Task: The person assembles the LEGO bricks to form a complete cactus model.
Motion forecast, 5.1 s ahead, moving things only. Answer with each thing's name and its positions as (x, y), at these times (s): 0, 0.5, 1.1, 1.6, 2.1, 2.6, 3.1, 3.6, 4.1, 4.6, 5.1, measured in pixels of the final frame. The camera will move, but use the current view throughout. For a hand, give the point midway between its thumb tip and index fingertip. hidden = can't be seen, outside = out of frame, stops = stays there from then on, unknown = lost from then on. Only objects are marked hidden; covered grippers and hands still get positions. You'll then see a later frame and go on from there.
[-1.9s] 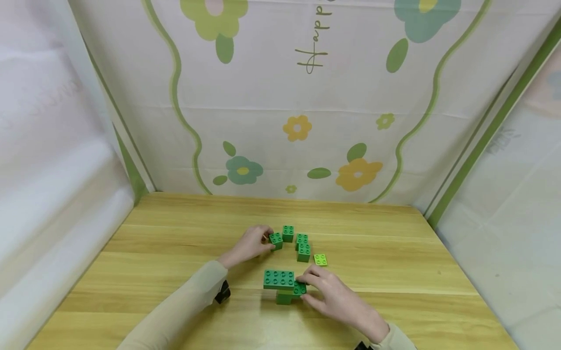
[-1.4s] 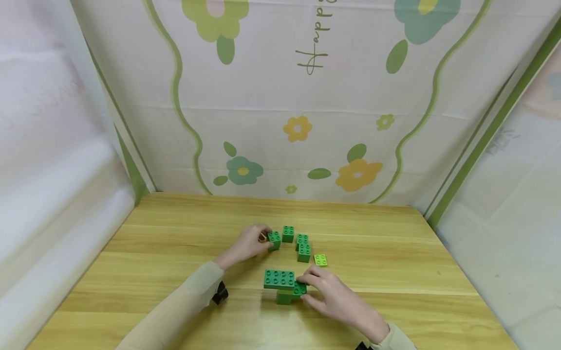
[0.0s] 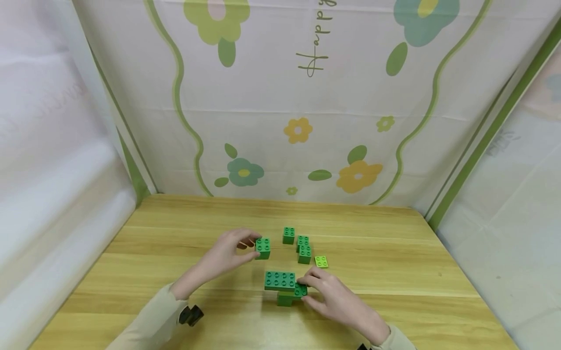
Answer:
green 2x2 brick: (262, 248) (265, 255) (268, 262) (270, 266) (271, 270) stops
left hand: (260, 249) (262, 255) (266, 263) (267, 267) (268, 270) (268, 273) stops
right hand: (299, 294) (299, 294) (300, 294) (300, 294) (299, 295) (299, 294) (293, 287) stops

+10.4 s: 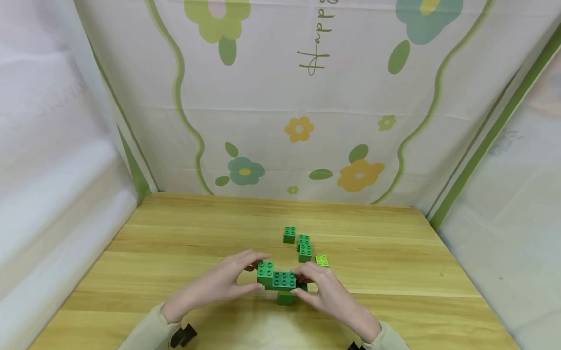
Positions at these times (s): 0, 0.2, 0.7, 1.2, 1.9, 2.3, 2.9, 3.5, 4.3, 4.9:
left hand: (266, 274) (266, 277) (267, 280) (278, 289) stops
right hand: (291, 286) (291, 286) (290, 285) (290, 284) (314, 265) (322, 262) (325, 262) (323, 267) (323, 269) (320, 275)

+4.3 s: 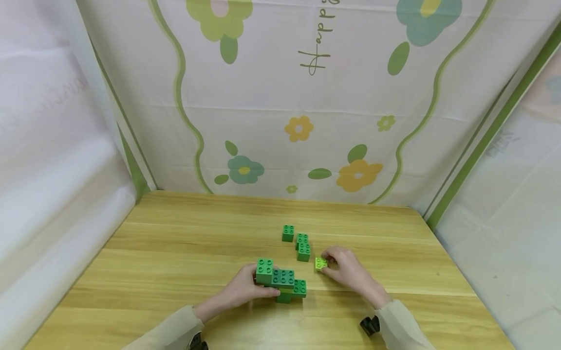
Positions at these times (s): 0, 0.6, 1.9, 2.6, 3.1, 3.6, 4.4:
lime green 2x2 plate: (321, 263) (319, 268) (307, 282) stops
right hand: (322, 267) (319, 273) (307, 288) (307, 290) (305, 290) (306, 289) (309, 260)

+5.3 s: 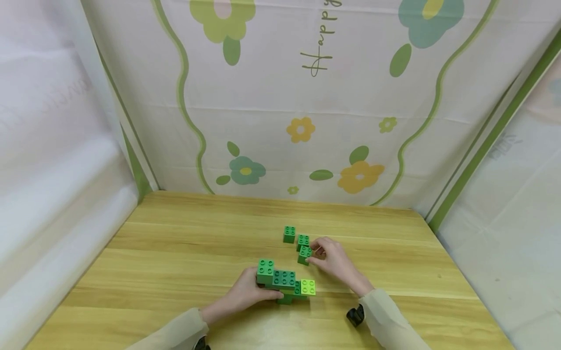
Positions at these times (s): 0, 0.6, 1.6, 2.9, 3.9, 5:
green 2x2 brick: (305, 255) (305, 256) (315, 262) (318, 277) (317, 282) (317, 282)
right hand: (308, 257) (308, 258) (318, 264) (322, 277) (320, 284) (317, 284)

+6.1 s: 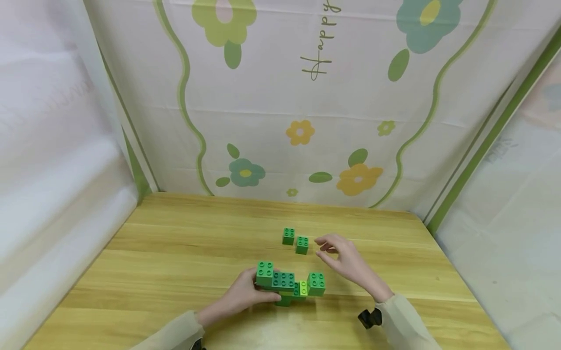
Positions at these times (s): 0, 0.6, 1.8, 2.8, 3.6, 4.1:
green 2x2 brick: (302, 245) (302, 245) (302, 247) (301, 247) (293, 257) (289, 266)
right hand: (316, 251) (310, 246) (306, 249) (305, 250) (297, 261) (294, 269)

